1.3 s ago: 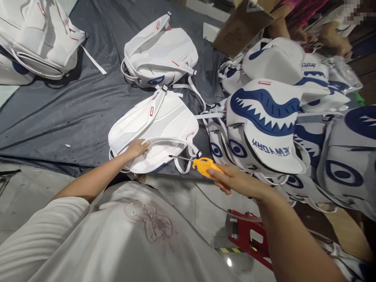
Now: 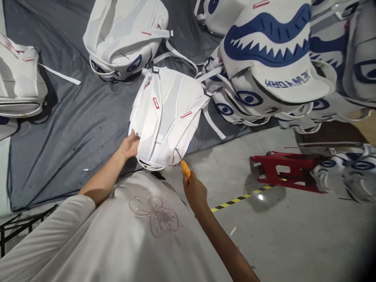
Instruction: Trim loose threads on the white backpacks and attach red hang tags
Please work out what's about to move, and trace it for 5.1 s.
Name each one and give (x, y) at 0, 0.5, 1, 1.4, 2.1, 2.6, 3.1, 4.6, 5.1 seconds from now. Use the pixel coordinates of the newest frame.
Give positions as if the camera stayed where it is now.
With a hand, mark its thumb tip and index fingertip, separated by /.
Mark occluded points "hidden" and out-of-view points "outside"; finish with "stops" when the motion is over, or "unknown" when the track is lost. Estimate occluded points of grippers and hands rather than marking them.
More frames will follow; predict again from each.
orange air blow gun: (186, 169) (181, 156) (186, 169) (166, 182) (176, 174) (184, 174) (201, 185) hidden (202, 151)
white shark-print backpack: (167, 118) (168, 118) (168, 116) (166, 116) (167, 116) (176, 116) (179, 121) (194, 131) (183, 127)
left hand: (135, 128)/(149, 133) (135, 128)/(151, 131) (134, 126)/(151, 128) (138, 125)/(154, 129) (164, 148)/(177, 134) (159, 140)/(156, 136) (163, 150)/(169, 141) (213, 127)/(197, 125) (200, 103)/(187, 113)
right hand: (182, 174)/(184, 174) (179, 158)/(182, 159) (185, 178)/(187, 177) (170, 192)/(171, 192) (176, 179)/(175, 177) (184, 179)/(184, 170) (202, 189)/(199, 185) unknown

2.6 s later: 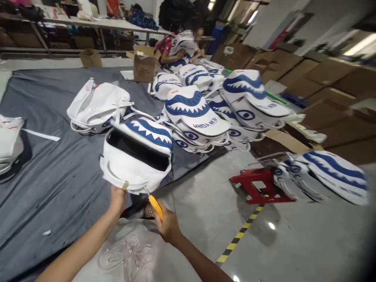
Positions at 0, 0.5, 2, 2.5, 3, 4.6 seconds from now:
orange air blow gun: (156, 207) (178, 218) hidden (169, 180) (182, 172) (165, 172)
white shark-print backpack: (139, 154) (143, 158) (151, 164) (142, 162) (133, 159) (147, 157)
left hand: (126, 175)/(125, 173) (132, 185)/(136, 175) (161, 159)/(153, 159) (149, 144)/(145, 151) (133, 139)/(133, 148) (152, 135)/(147, 136)
right hand: (156, 212)/(155, 202) (178, 222)/(177, 219) unknown

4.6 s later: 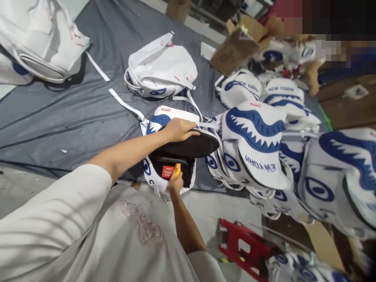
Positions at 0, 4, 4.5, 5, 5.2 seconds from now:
orange air blow gun: (177, 171) hidden (187, 171) (183, 141) (170, 144)
white shark-print backpack: (176, 150) (289, 134) stops
white shark-print backpack: (162, 70) (158, 62) (153, 132) (156, 145) (154, 145)
left hand: (200, 133)/(191, 130) (154, 86)/(157, 75) (151, 167)/(154, 151) (134, 150)/(131, 138) (131, 140)/(136, 147)

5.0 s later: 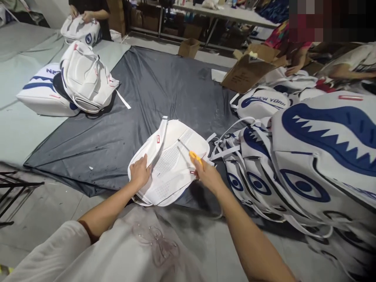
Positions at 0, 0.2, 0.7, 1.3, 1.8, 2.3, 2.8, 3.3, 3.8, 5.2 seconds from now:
orange air blow gun: (196, 159) (183, 162) (176, 160) (217, 190) (216, 188) (184, 223) (177, 210) (178, 196) (178, 207) (172, 209)
white shark-print backpack: (169, 163) (167, 163) (167, 158) (167, 158) (168, 158) (173, 162) (165, 162) (166, 157) (171, 153) (181, 147)
left hand: (149, 166)/(146, 155) (146, 157)/(151, 164) (146, 156)/(148, 164) (170, 180)/(169, 173) (173, 183)/(173, 171) (142, 158)/(144, 162) (142, 157)/(154, 163) (146, 153)/(160, 166) (146, 149)/(160, 160) (178, 172)/(185, 155)
right hand: (194, 157)/(194, 162) (180, 157)/(185, 161) (173, 156)/(177, 159) (214, 183)/(221, 198) (219, 184)/(219, 186) (180, 221)/(181, 225) (173, 215)/(176, 214) (176, 194)/(179, 197) (173, 208)/(176, 211) (168, 213)/(167, 210)

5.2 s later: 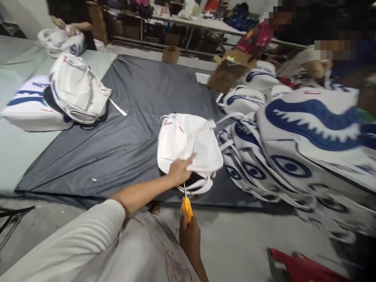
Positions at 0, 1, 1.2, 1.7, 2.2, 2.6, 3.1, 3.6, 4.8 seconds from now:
orange air blow gun: (187, 209) (204, 230) (193, 196) (194, 197) (194, 199) (194, 200) (175, 179) (187, 181) (227, 206)
white shark-print backpack: (188, 149) (177, 157) (187, 163) (178, 156) (169, 156) (171, 156) (180, 155) (180, 155) (189, 158)
left hand: (189, 173)/(192, 156) (166, 153)/(167, 154) (191, 170)/(185, 172) (190, 165)/(178, 162) (181, 155)/(171, 156) (181, 147)/(172, 151) (175, 149)/(169, 151) (181, 148)/(172, 150) (182, 157)/(172, 158)
right hand: (184, 214)/(182, 212) (202, 234)/(198, 227) (192, 199)/(189, 200) unknown

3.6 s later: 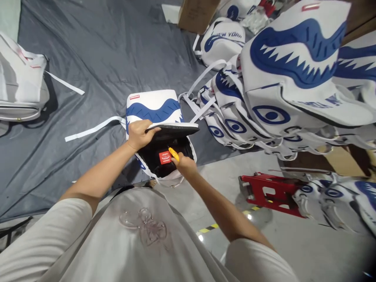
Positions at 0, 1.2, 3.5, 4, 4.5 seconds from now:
orange air blow gun: (174, 154) (213, 169) hidden hidden (312, 175)
white shark-print backpack: (160, 135) (170, 136) hidden outside outside
left hand: (159, 127)/(150, 130) (162, 138)/(151, 140) unknown
right hand: (172, 158)/(179, 158) (206, 171)/(215, 178) unknown

